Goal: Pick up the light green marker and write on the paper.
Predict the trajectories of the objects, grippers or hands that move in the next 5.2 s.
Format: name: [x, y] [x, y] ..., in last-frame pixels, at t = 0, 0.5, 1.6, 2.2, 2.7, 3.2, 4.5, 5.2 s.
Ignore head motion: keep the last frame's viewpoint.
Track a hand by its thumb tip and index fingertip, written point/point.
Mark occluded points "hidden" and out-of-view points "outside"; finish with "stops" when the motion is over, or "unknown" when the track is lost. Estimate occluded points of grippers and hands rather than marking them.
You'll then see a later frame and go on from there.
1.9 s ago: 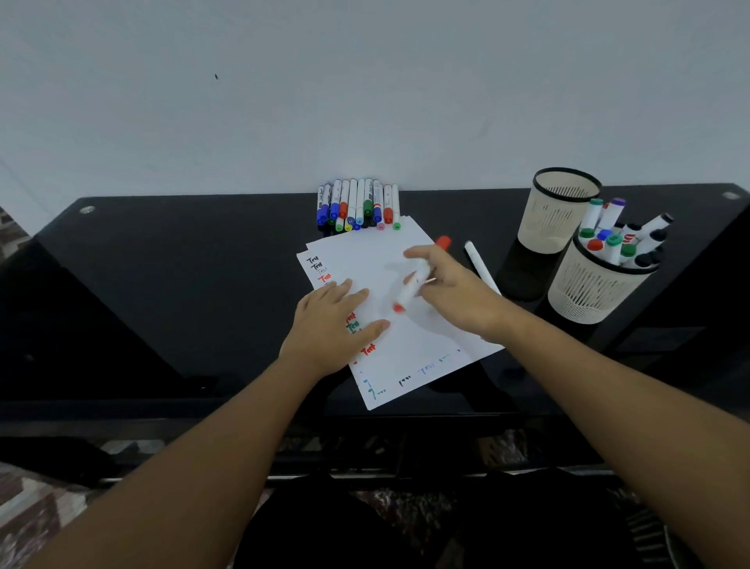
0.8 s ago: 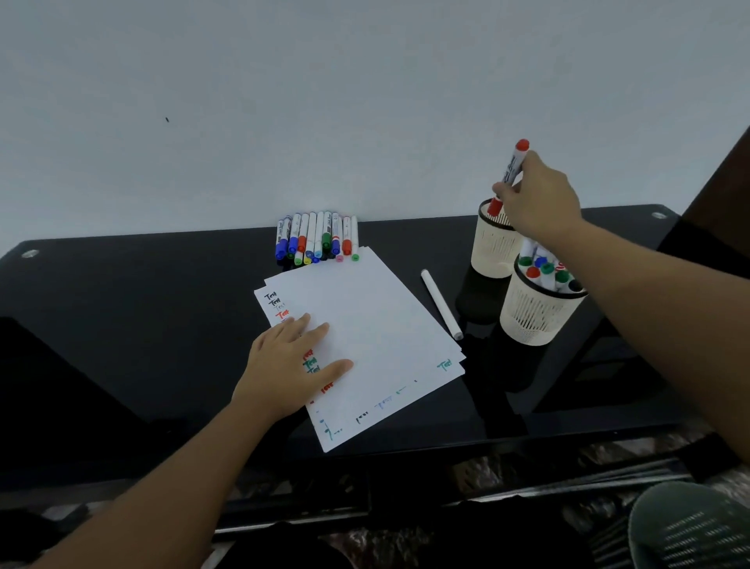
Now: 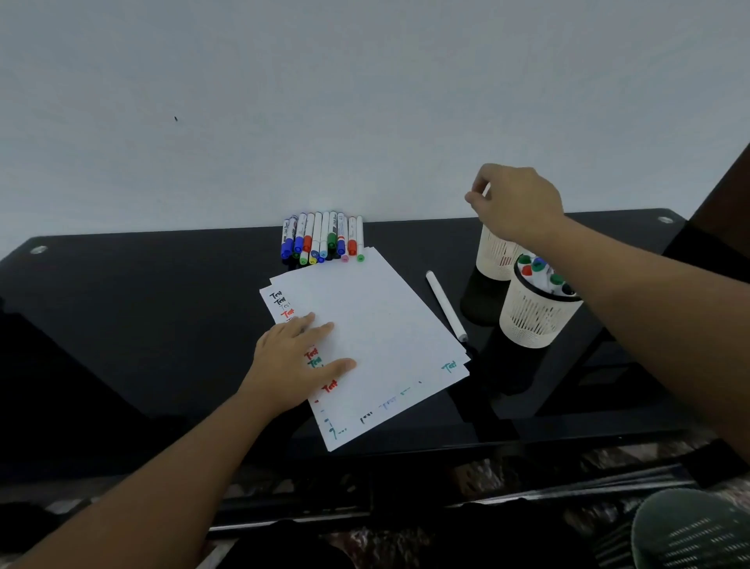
light green marker: [360, 238] [360, 238] [360, 242] [345, 308] [368, 338] [368, 352] [386, 371] [380, 371]
white marker cap with green tip: [360, 256] [360, 256] [365, 259] [318, 303] [319, 346] [295, 342] hidden hidden
left hand: [351, 358]/[331, 322] [326, 344]/[313, 312] [324, 343]/[312, 313] [315, 338]/[302, 306] [310, 354]/[313, 337] [312, 356]/[302, 315] [337, 408]/[330, 344] [337, 410]/[331, 346]
right hand: [473, 188]/[479, 194] [384, 269]/[371, 260] [380, 259]/[358, 256] [325, 308]/[322, 297] [321, 349]/[334, 341] [371, 321]/[341, 323] [349, 376]/[353, 381] [347, 379]/[352, 381]

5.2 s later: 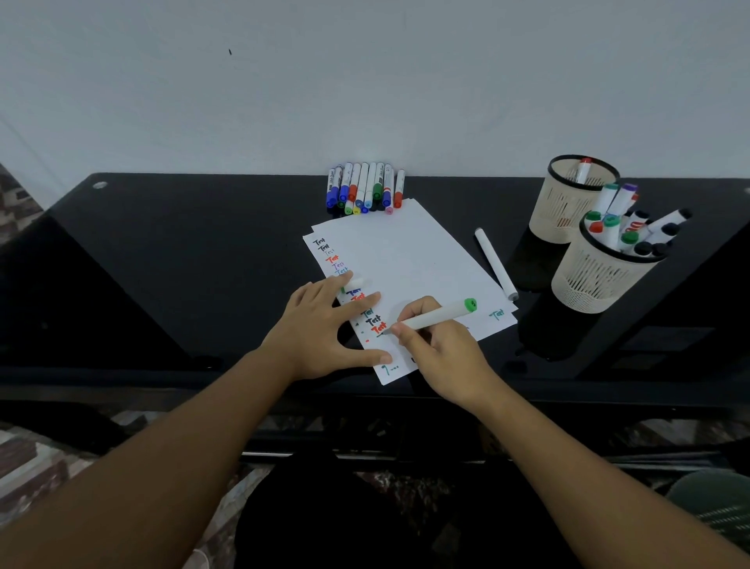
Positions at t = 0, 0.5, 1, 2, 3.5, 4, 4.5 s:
light green marker: [431, 317] [439, 315] [436, 315] [438, 314] [415, 284] [411, 290] [412, 290]
white marker cap with green tip: hidden hidden hidden hidden [355, 280] [360, 288] [372, 282]
left hand: [383, 352]/[377, 292] [382, 352]/[376, 292] [382, 351]/[377, 292] [382, 351]/[376, 292] [349, 287]/[350, 273] [353, 294]/[359, 280] [369, 300]/[353, 251]
right hand: [395, 323]/[399, 326] [400, 320]/[404, 325] [400, 321]/[403, 325] [403, 317]/[408, 322] [416, 287]/[410, 259] [406, 289]/[391, 281] [390, 287]/[372, 258]

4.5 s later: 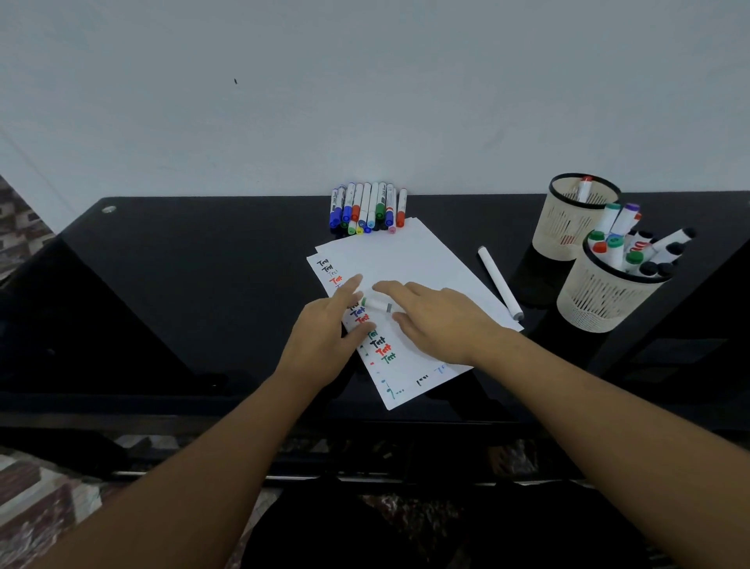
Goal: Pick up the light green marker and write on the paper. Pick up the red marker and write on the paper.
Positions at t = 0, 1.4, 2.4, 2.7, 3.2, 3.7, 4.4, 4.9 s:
light green marker: [416, 310] [441, 249] [602, 130] [580, 166] [565, 153] [586, 190] stops
white marker cap with green tip: [375, 304] [429, 219] hidden hidden hidden hidden hidden hidden
red marker cap: [401, 219] [401, 219] [401, 219] [401, 219] [401, 219] [401, 219] [401, 221] [415, 226]
left hand: [372, 322]/[356, 273] [391, 334]/[368, 294] [389, 336]/[368, 295] [392, 335]/[369, 294] [393, 333]/[372, 295] [380, 319]/[362, 285] stops
right hand: [393, 308]/[375, 280] [437, 249]/[427, 249] [585, 139]/[606, 134] [576, 152]/[592, 156] [551, 144]/[557, 151] [429, 237]/[417, 226] [414, 221]/[402, 220] [432, 225]/[406, 219]

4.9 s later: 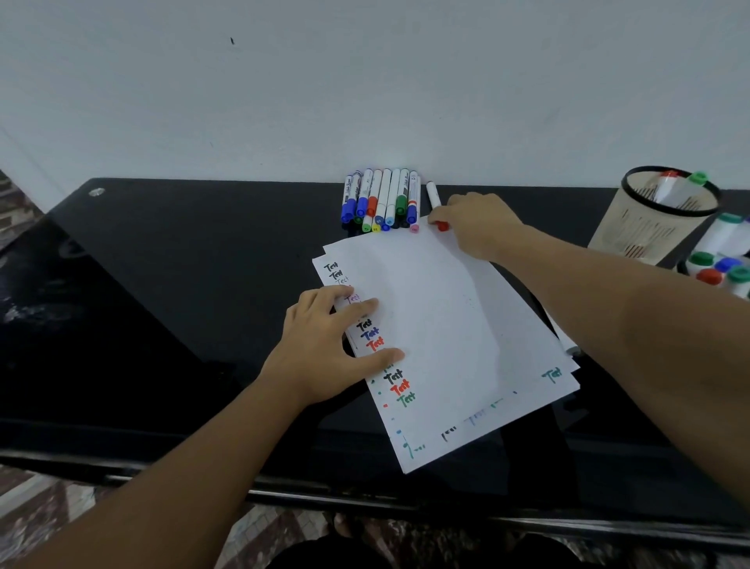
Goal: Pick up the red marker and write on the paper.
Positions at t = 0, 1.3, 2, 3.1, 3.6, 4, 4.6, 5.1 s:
red whiteboard marker: [437, 206] [426, 327] [456, 345] [467, 399] [464, 402] [470, 405] stops
red marker cap: [443, 224] [389, 323] [368, 316] [383, 324] stops
left hand: [394, 350]/[374, 300] [373, 330]/[376, 306] [399, 388]/[397, 306] [406, 426]/[396, 324] stops
right hand: [464, 224]/[432, 215] [386, 328]/[400, 316] [458, 349]/[448, 317] [431, 399]/[431, 397] [430, 402]/[432, 397] [434, 405]/[438, 408] [435, 401]/[437, 405] [436, 400]/[441, 416]

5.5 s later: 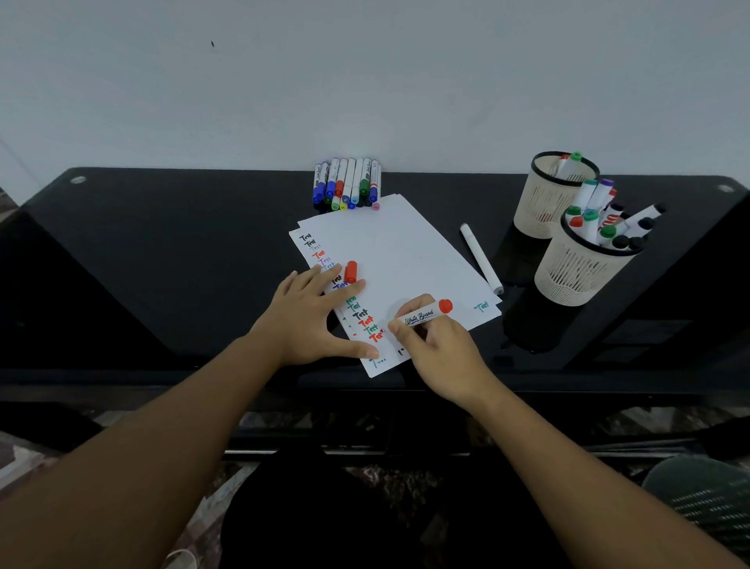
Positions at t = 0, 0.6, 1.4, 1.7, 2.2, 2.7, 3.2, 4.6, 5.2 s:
red whiteboard marker: [418, 316] [432, 310] [430, 266] [417, 270] [414, 269] [405, 281] [423, 271] [514, 134] [566, 130]
red marker cap: [350, 272] [350, 272] [351, 269] [358, 268] [363, 269] [375, 281] [403, 253] [494, 166] [552, 164]
left hand: [370, 346]/[361, 277] [369, 349]/[362, 283] [348, 276]/[348, 264] [354, 277]/[355, 263] [357, 277]/[358, 259] [368, 285]/[369, 270] [381, 286]/[356, 252] [395, 300]/[367, 257] [397, 298]/[368, 255]
right hand: [394, 320]/[399, 335] [404, 309]/[407, 310] [416, 264]/[404, 241] [420, 270]/[410, 261] [418, 269]/[405, 262] [391, 277]/[385, 262] [400, 266]/[387, 239] [501, 132]/[517, 125] [555, 131]/[574, 123]

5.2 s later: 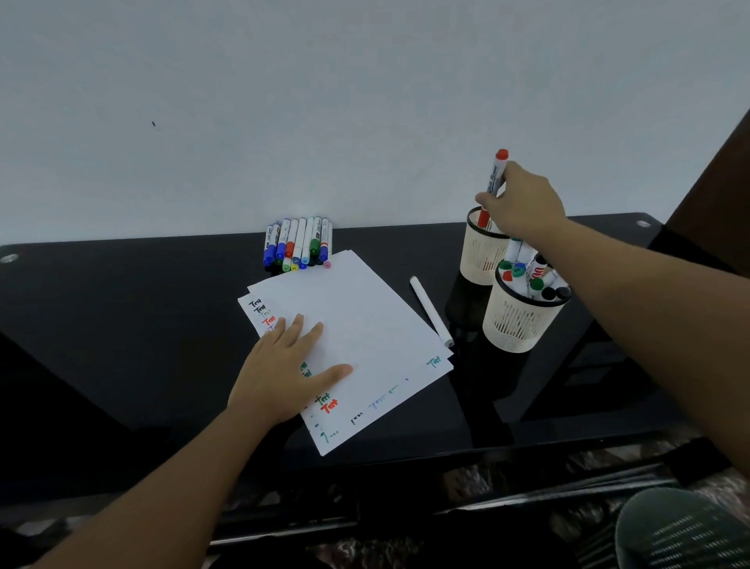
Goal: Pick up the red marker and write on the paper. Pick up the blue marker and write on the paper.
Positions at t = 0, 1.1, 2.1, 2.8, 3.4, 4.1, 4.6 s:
red whiteboard marker: [492, 188] [494, 221] stops
blue marker: [321, 243] [321, 243] [321, 238] [320, 249] [351, 335] [362, 347] [365, 324]
blue marker cap: [320, 256] [320, 256] hidden [312, 243] [321, 331] [322, 372] [323, 370]
white marker with pink tip: [327, 263] [327, 263] [327, 263] [316, 261] [324, 247] stops
left hand: [346, 363]/[318, 318] [312, 352]/[290, 314] [305, 351]/[288, 316] [303, 349]/[288, 316] [299, 351]/[290, 316] [300, 370]/[304, 348] [317, 370]/[332, 333]
right hand: [480, 192]/[497, 183] [359, 267]/[346, 258] [337, 255]/[315, 251] [321, 251]/[310, 236] [320, 332]/[325, 332] [323, 351]/[324, 345] [359, 322]/[341, 317]

